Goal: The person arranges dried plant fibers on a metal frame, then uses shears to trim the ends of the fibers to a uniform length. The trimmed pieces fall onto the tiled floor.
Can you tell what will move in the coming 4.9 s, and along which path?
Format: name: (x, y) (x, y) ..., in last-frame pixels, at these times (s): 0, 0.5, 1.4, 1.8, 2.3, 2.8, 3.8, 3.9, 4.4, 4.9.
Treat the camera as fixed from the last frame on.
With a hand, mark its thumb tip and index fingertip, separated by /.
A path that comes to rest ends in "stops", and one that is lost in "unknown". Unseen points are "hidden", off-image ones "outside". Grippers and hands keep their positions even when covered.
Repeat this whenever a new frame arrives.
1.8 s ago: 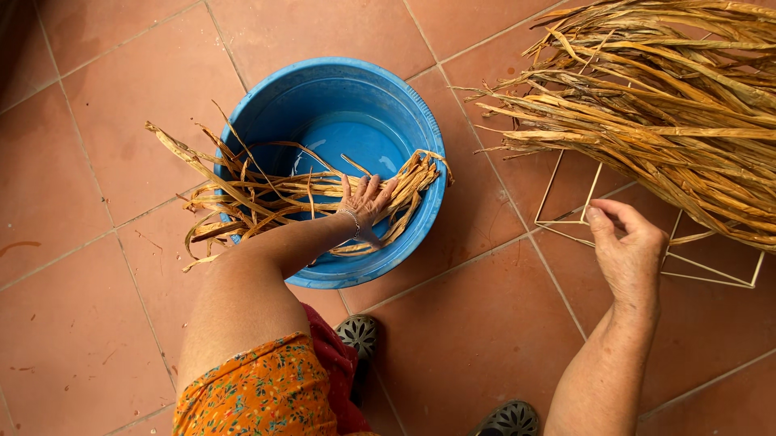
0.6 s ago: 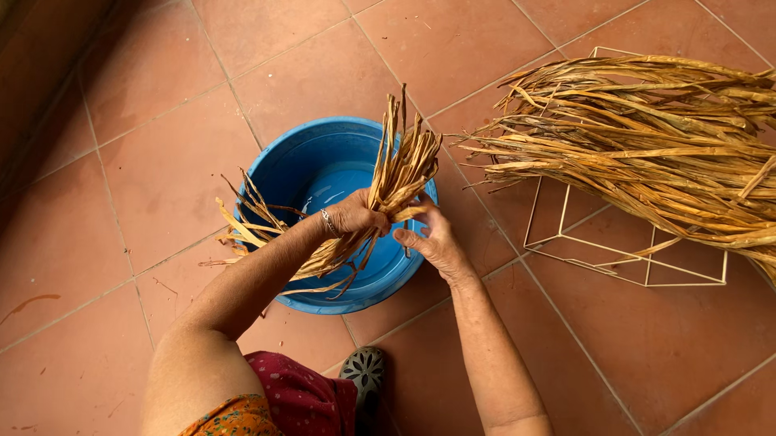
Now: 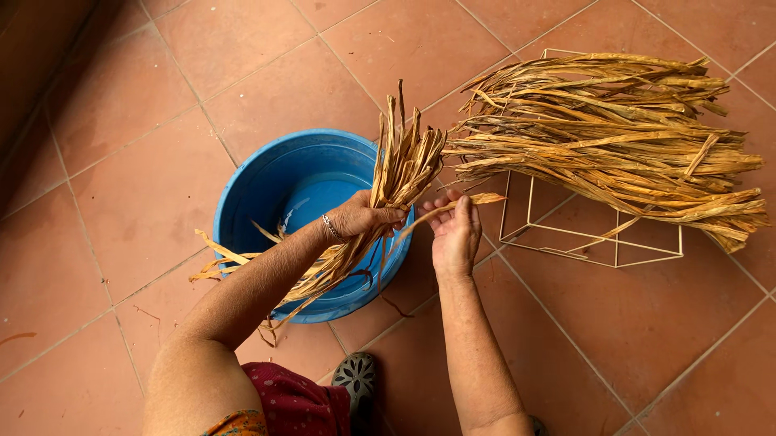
small bundle of dried fibers: (367, 220) (370, 208) (345, 212) (345, 215) (369, 217) (388, 225) (369, 230) (362, 230) (374, 222) (401, 232)
left hand: (404, 214)/(404, 213) (390, 209)/(394, 205) (375, 221)/(375, 216) (376, 219)/(376, 209) (402, 212)/(396, 200) (419, 238)/(419, 195) (401, 244)/(395, 236) (395, 238)/(391, 232) (412, 220)/(403, 211) (431, 227)/(431, 217)
right hand: (466, 197)/(448, 193) (422, 210)/(394, 224) (545, 189)/(533, 186) (584, 198)/(573, 194) (508, 189)/(506, 190) (438, 206)/(442, 206) (540, 191)/(515, 195) (582, 193)/(553, 197) (536, 195)/(531, 187) (467, 203)/(469, 208)

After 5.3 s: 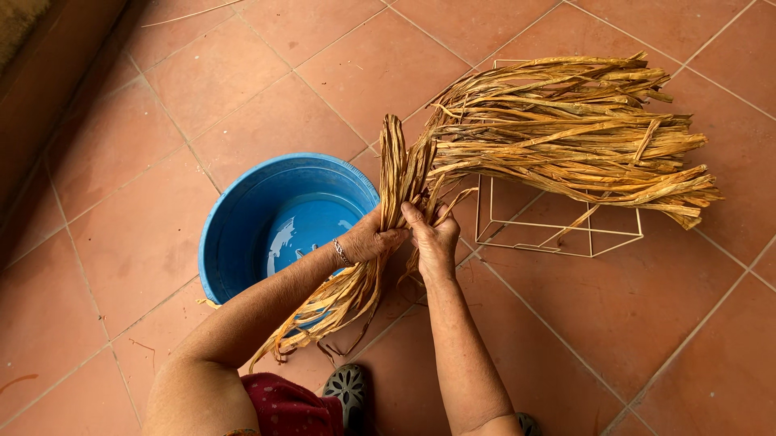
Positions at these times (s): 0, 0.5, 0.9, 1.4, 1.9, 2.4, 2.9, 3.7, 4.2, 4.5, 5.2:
small bundle of dried fibers: (381, 242) (374, 237) (379, 240) (383, 247) (374, 252) (471, 105) (551, 167) (565, 171) (564, 170) (555, 172) hidden
left hand: (405, 233)/(408, 205) (401, 218)/(401, 207) (406, 227)/(407, 211) (408, 244)/(412, 236) (403, 256)/(403, 252) (505, 118)/(504, 102) (623, 211)/(637, 148) (630, 215)/(665, 180) (551, 222)/(591, 145) (505, 174)/(533, 140) (607, 144)/(598, 150)
right hand: (408, 207)/(418, 203) (428, 205)/(428, 209) (428, 203)/(424, 208) (475, 191)/(463, 182) (456, 193)/(443, 186) (639, 96)/(620, 92) outside/(758, 160) (742, 160)/(735, 147) (632, 216)/(638, 165) (651, 200)/(639, 171) (662, 199)/(642, 198)

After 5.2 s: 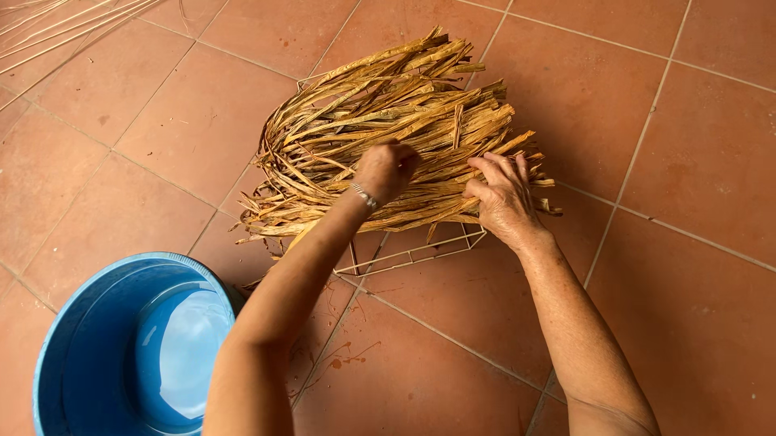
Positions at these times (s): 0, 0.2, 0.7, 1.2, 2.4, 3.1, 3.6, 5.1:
large pile of dried fibers: (388, 145) (388, 145) (388, 145) (388, 145) (388, 145) (388, 145) (388, 145) (427, 182)
metal wire frame: (398, 200) (398, 200) (398, 200) (398, 200) (398, 200) (398, 200) (398, 200) (423, 217)
short dried fiber strip: (457, 126) (456, 123) (386, 81) hidden hidden hidden hidden hidden
left hand: (418, 155)/(416, 160) (460, 137)/(447, 142) outside/(312, 1) unknown
right hand: (490, 194)/(470, 201) (487, 202)/(470, 202) (490, 205)/(466, 205) (492, 221)/(466, 199) (486, 216)/(494, 192) (501, 227)/(501, 202) (510, 238)/(516, 201) outside

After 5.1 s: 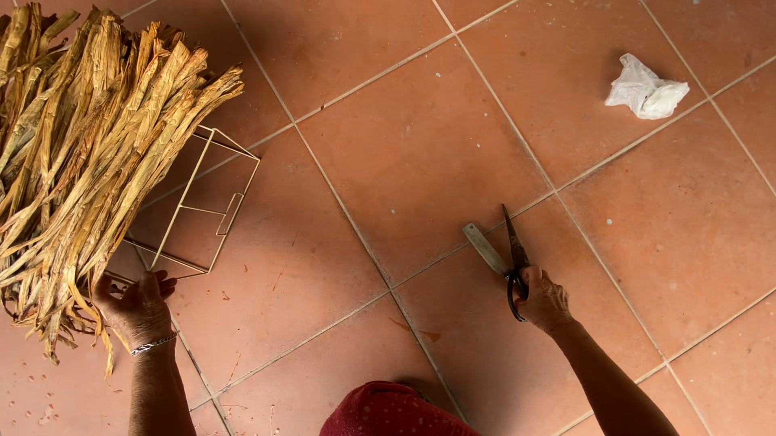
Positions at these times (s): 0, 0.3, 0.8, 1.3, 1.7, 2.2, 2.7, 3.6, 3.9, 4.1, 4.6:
large pile of dried fibers: (85, 157) (90, 175) (141, 178) (10, 257) outside outside outside (49, 156) (30, 109) (48, 111) (48, 111)
metal wire frame: (152, 188) (149, 198) (168, 197) (126, 201) (141, 183) (141, 183) (141, 183) (150, 161) (119, 132) (123, 144) (123, 144)
black shears and small knife: (507, 263) (513, 271) (564, 331) (479, 303) (429, 284) (390, 299) (409, 307) (414, 279) (418, 283) (422, 280) (343, 300)
left hand: (152, 277)/(119, 271) (145, 287)/(147, 284) (161, 267)/(167, 264) (194, 266)/(149, 255) (225, 400)/(211, 375) outside outside (204, 252)/(172, 215) (170, 226)/(129, 188) (180, 259)/(165, 224) (218, 351)/(212, 335)
right hand: (516, 293)/(527, 274) (514, 304)/(525, 279) (564, 377)/(577, 352) (493, 344)/(498, 318) (443, 309)/(437, 283) (406, 321)/(394, 296) (428, 328)/(420, 302) (425, 287)/(424, 264) (419, 285)/(418, 263) (415, 284)/(414, 261) (386, 336)/(374, 305)

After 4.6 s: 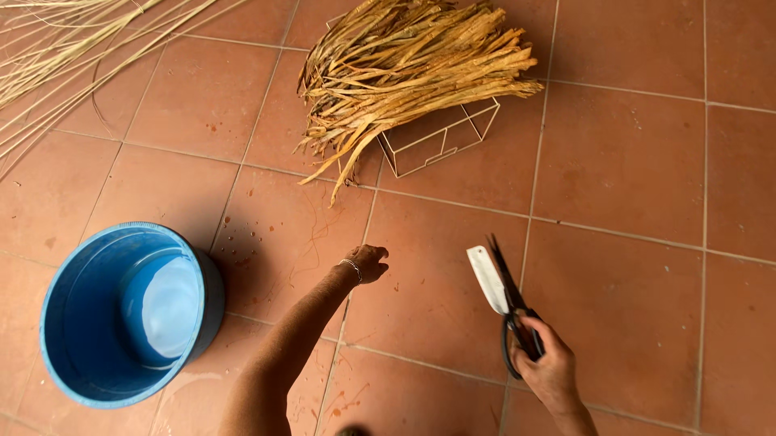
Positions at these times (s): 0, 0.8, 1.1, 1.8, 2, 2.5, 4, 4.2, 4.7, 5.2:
large pile of dried fibers: (410, 73) (410, 73) (410, 73) (410, 73) (410, 73) (421, 68) (425, 70) (423, 72) (425, 77) (428, 68)
metal wire frame: (424, 109) (424, 109) (424, 109) (424, 109) (424, 109) (411, 103) (415, 96) (414, 96) (413, 99) (416, 88)
black shears and small knife: (506, 303) outside (643, 344) (553, 137) (528, 137) (500, 148) (478, 134) (476, 135) (478, 141) (482, 144)
left hand: (386, 265)/(385, 253) (385, 333)/(386, 327) (360, 274)/(368, 277) (342, 59)/(341, 65) (350, 30)/(344, 30) (376, 15)/(376, 19) (358, 34)/(358, 43) (359, 34)/(358, 42) (366, 39)/(362, 44) (372, 36)/(365, 36)
right hand: (517, 349)/(526, 323) outside (633, 367)/(647, 352) (530, 121)/(559, 129) (508, 121)/(536, 133) (486, 130)/(509, 143) (468, 117)/(489, 127) (469, 118)/(489, 127) (465, 125)/(476, 127) (474, 123)/(496, 130)

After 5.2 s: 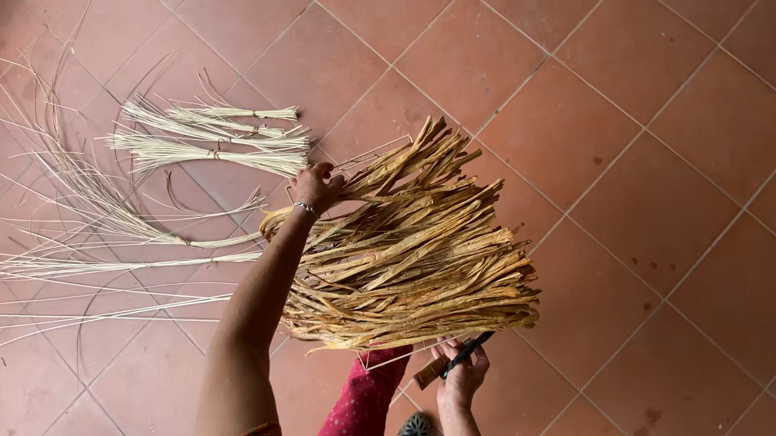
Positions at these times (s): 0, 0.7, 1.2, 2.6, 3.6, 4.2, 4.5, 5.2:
large pile of dried fibers: (406, 252) (396, 243) (392, 241) stops
metal wire frame: (390, 260) (388, 247) (384, 242) (388, 266) stops
black shears and small knife: (453, 360) (458, 354) (459, 358) (545, 244) (538, 306) stops
left hand: (341, 177)/(333, 166) (347, 178)/(336, 167) (343, 170)/(336, 162) (401, 303)/(398, 298) (409, 344)/(419, 331) (398, 321)/(391, 313) (412, 322)/(407, 307) (430, 338)/(432, 326)
right hand: (449, 342)/(472, 340) (450, 344)/(460, 333) (452, 344)/(468, 330) (538, 254)/(542, 247) (447, 255)/(448, 253) (532, 268)/(529, 252) (552, 282)/(519, 262) (522, 324)/(530, 321)

